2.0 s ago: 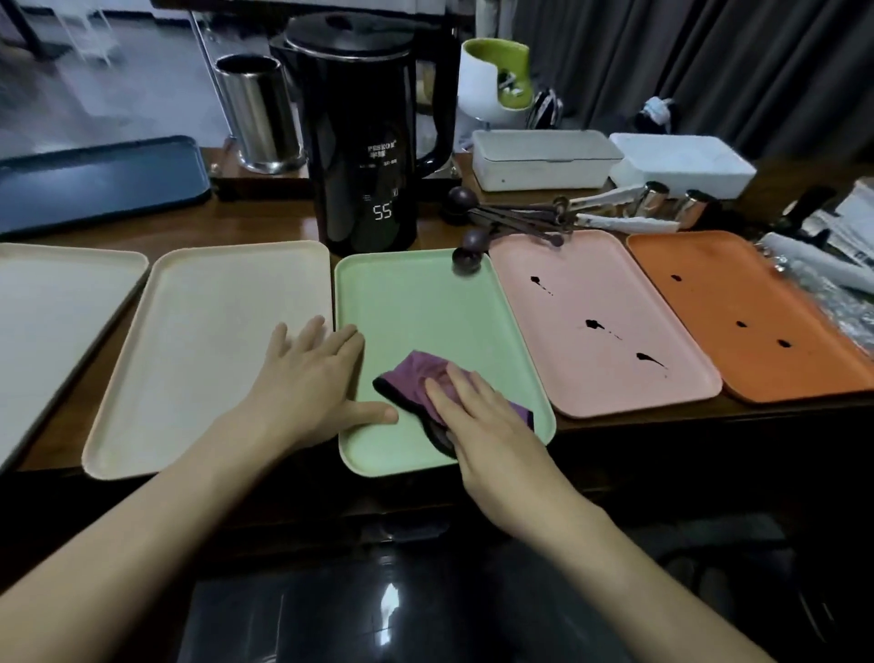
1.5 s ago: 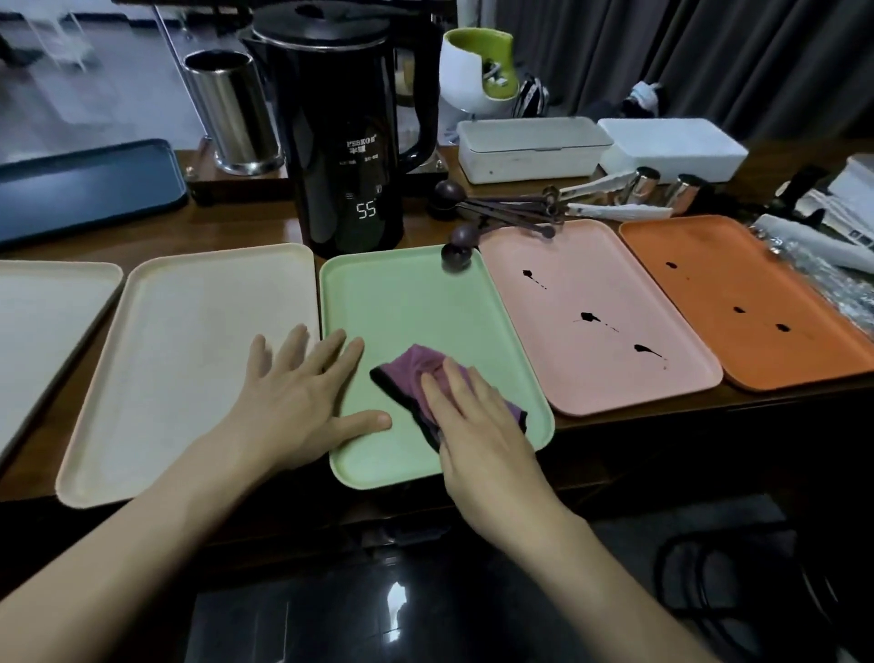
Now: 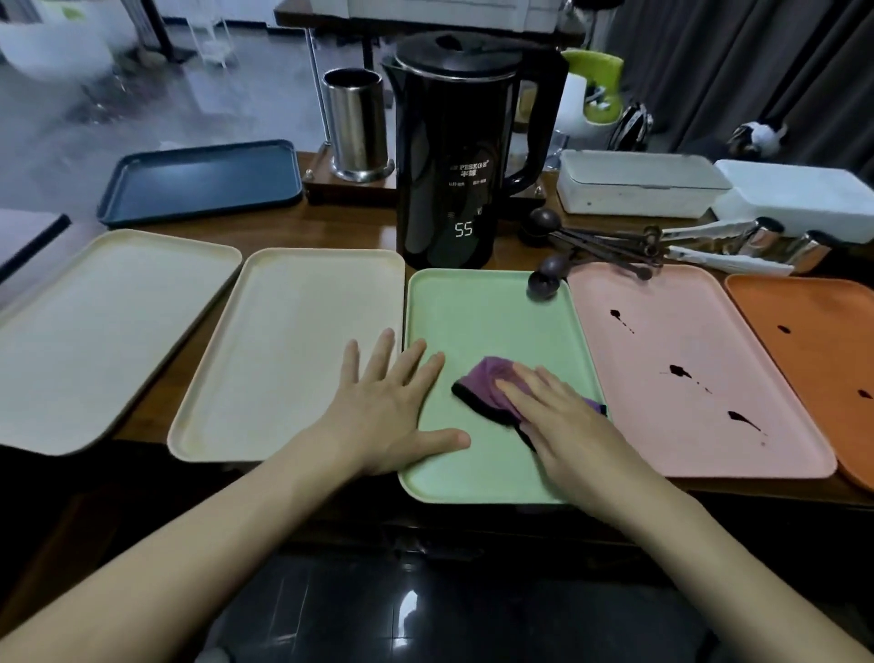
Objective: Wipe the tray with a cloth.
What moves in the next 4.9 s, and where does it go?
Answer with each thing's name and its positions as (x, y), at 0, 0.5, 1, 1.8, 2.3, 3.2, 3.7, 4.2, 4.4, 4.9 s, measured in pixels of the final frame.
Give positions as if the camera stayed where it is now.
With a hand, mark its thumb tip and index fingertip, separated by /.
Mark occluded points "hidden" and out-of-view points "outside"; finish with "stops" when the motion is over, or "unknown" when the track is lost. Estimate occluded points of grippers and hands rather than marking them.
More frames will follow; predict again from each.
purple cloth with black trim: (503, 391) (488, 426) (506, 379) (690, 414) (618, 342) (598, 287) (625, 349) (644, 323) (689, 407) (657, 323)
left hand: (468, 433)/(439, 346) (472, 439)/(441, 348) (475, 441)/(442, 348) (624, 367)/(592, 325) (606, 374)/(573, 342) (613, 373)/(582, 332) (606, 377)/(570, 347) (599, 375)/(594, 335) (597, 373)/(595, 330) (595, 381)/(603, 332)
right hand: (525, 420)/(501, 375) (518, 475)/(493, 403) (534, 407)/(508, 372) (717, 451)/(685, 398) (640, 359)/(614, 324) (626, 300)/(597, 278) (656, 368)/(625, 333) (673, 345)/(647, 310) (717, 436)/(685, 389) (684, 352)/(657, 314)

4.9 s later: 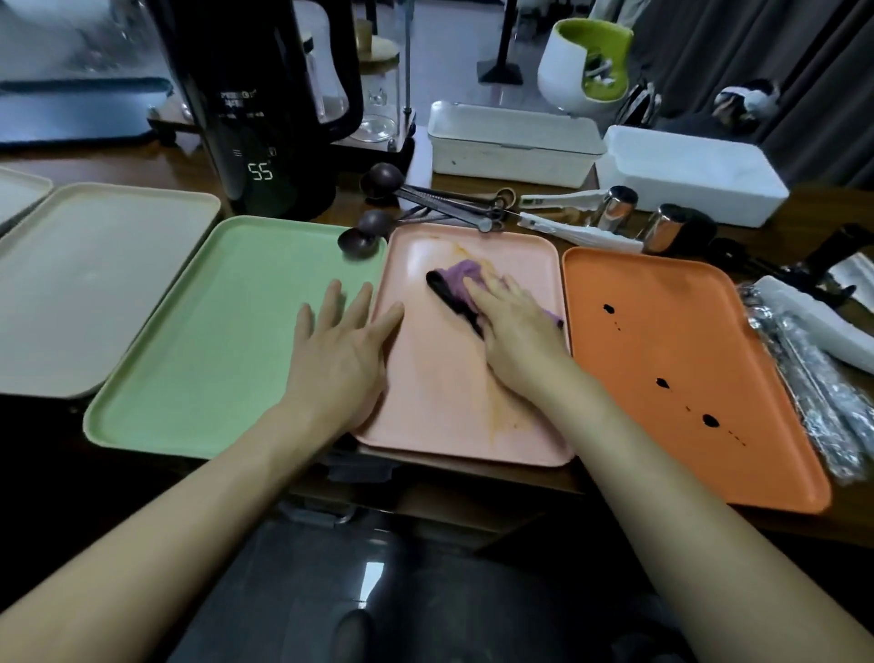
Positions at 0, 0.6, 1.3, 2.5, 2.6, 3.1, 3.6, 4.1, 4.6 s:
purple cloth with black trim: (464, 290) (439, 397) (427, 410) (414, 280) (415, 258) (485, 263) (455, 294) (463, 340) (455, 423)
left hand: (369, 343)/(395, 293) (375, 334)/(394, 296) (368, 335)/(394, 297) (374, 364)/(388, 332) (375, 365)/(386, 330) (377, 361)/(388, 317) (377, 358)/(391, 317) stops
right hand: (488, 323)/(468, 281) (463, 429)/(435, 393) (454, 435)/(420, 404) (413, 299)/(407, 270) (409, 272)/(399, 248) (491, 278)/(479, 258) (470, 320)/(453, 290) (495, 361)/(466, 329) (466, 450)/(443, 397)

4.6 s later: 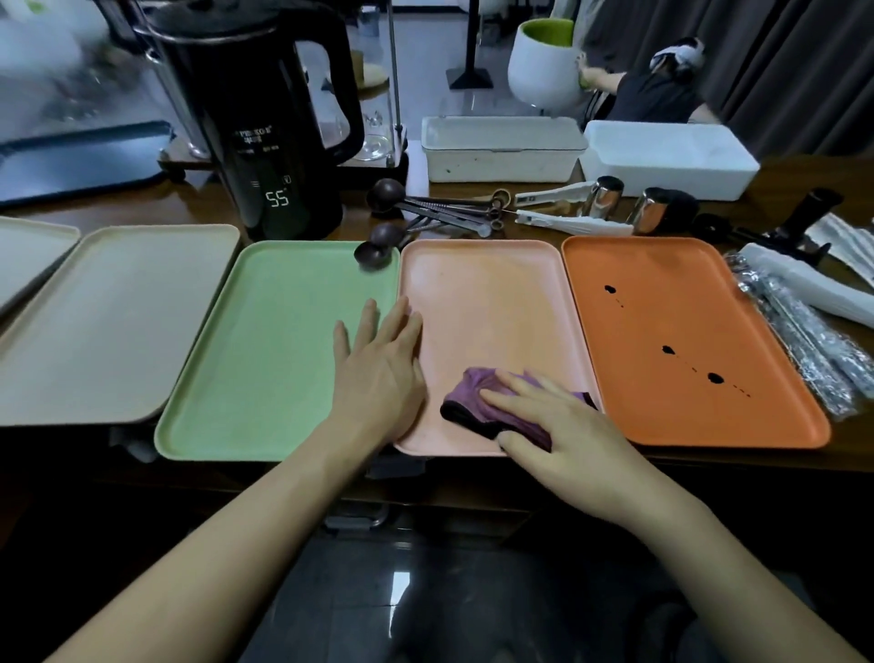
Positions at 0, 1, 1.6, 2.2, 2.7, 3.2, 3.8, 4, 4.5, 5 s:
purple cloth with black trim: (489, 403) (479, 390) (504, 366) (496, 344) (452, 307) (427, 270) (422, 248) (456, 254) (524, 367) (522, 297)
left hand: (407, 355)/(414, 312) (406, 370)/(422, 354) (414, 360)/(416, 337) (401, 374)/(394, 334) (397, 396)/(395, 353) (399, 390)/(398, 346) (398, 392)/(400, 347) (397, 394)/(399, 347) (396, 393)/(398, 347) (399, 384)/(401, 346)
right hand: (502, 426)/(475, 382) (504, 410)/(491, 376) (515, 353)/(509, 332) (493, 360)/(489, 310) (461, 323)/(448, 291) (429, 286)/(422, 273) (418, 280)/(412, 266) (460, 272)/(453, 260) (534, 407)/(520, 347) (531, 323)/(518, 293)

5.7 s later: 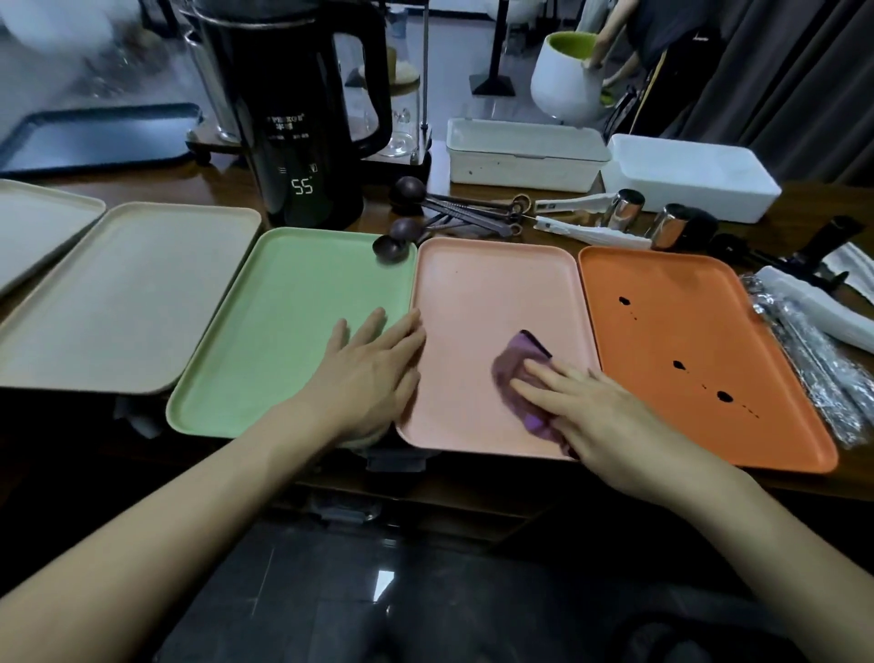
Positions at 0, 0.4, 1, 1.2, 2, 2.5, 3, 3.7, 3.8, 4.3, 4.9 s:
purple cloth with black trim: (524, 379) (434, 391) (434, 404) (515, 408) (523, 401) (450, 256) (436, 301) (504, 257) (505, 259) (476, 404) (531, 423)
left hand: (420, 368)/(424, 323) (409, 367)/(428, 326) (408, 370)/(427, 329) (409, 370)/(427, 327) (416, 375)/(423, 327) (413, 376)/(426, 329) (414, 385)/(417, 355) (411, 380)/(417, 348) (414, 375)/(424, 338) (413, 370)/(421, 323) (409, 370)/(421, 323)
right hand: (551, 418)/(504, 373) (459, 428)/(411, 410) (468, 437)/(415, 427) (551, 443)/(493, 435) (568, 451)/(510, 428) (452, 276)/(444, 274) (438, 341)/(423, 311) (509, 278)/(501, 276) (509, 282)/(502, 280) (509, 429)/(458, 405) (582, 452)/(525, 452)

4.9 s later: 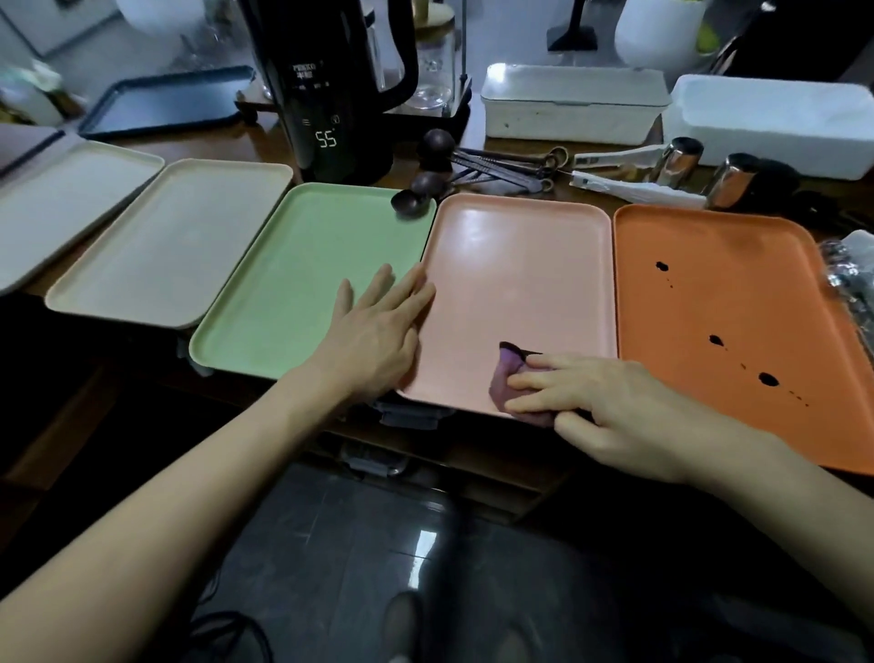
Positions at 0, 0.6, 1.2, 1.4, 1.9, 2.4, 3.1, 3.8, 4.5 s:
purple cloth with black trim: (520, 383) (501, 356) (512, 257) (491, 326) (556, 321) (574, 321) (556, 154) (514, 284) (515, 293)
left hand: (410, 324)/(429, 279) (412, 327)/(432, 285) (411, 333)/(425, 302) (413, 325)/(431, 283) (410, 330)/(420, 299) (571, 337)/(559, 313) (486, 89)/(496, 87) (431, 270)/(452, 264) (481, 269)/(457, 261)
right hand: (571, 417)/(512, 413) (541, 406)/(489, 379) (506, 284)/(504, 265) (494, 358)/(476, 310) (559, 297)/(557, 258) (589, 321)/(573, 304) (656, 10)/(644, 26) (548, 232)/(534, 230) (569, 248)/(552, 240)

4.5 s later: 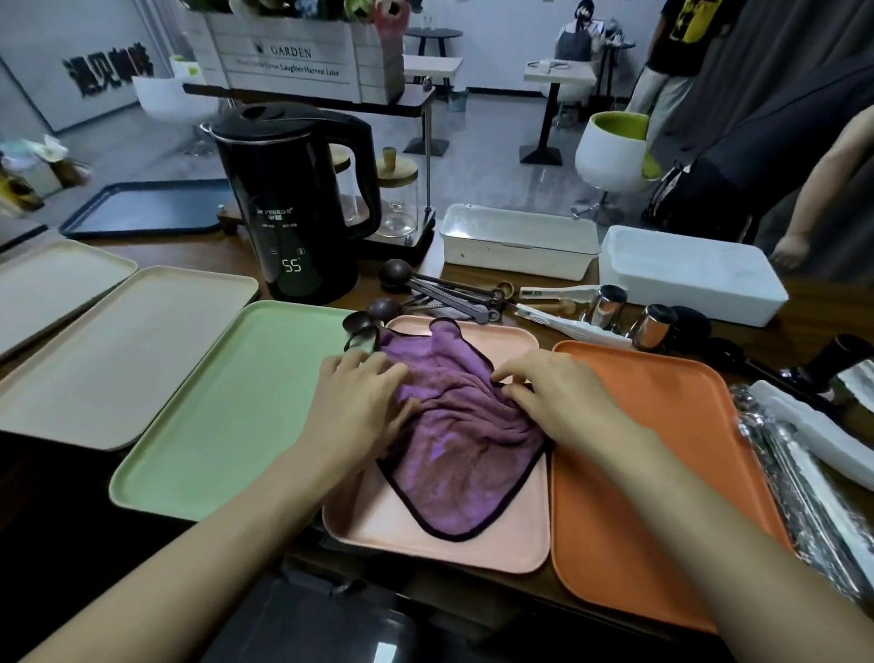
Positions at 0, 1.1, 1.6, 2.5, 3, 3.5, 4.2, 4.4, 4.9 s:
purple cloth with black trim: (453, 427) (453, 383) (464, 389) (461, 354) (459, 424) (447, 425) (482, 395) (547, 386) (703, 479)
left hand: (421, 404)/(401, 390) (432, 427)/(406, 395) (423, 365)/(452, 347) (408, 310)/(426, 285) (430, 383)/(422, 379) (433, 387)/(428, 373) (464, 413)/(462, 393) (533, 406)/(531, 398) (605, 476)/(572, 398)
right hand: (505, 386)/(490, 375) (491, 428)/(498, 398) (489, 362)/(475, 323) (494, 351)/(498, 351) (474, 418)/(467, 369) (461, 430)/(485, 409) (486, 412)/(492, 383) (540, 422)/(552, 358) (711, 457)/(684, 414)

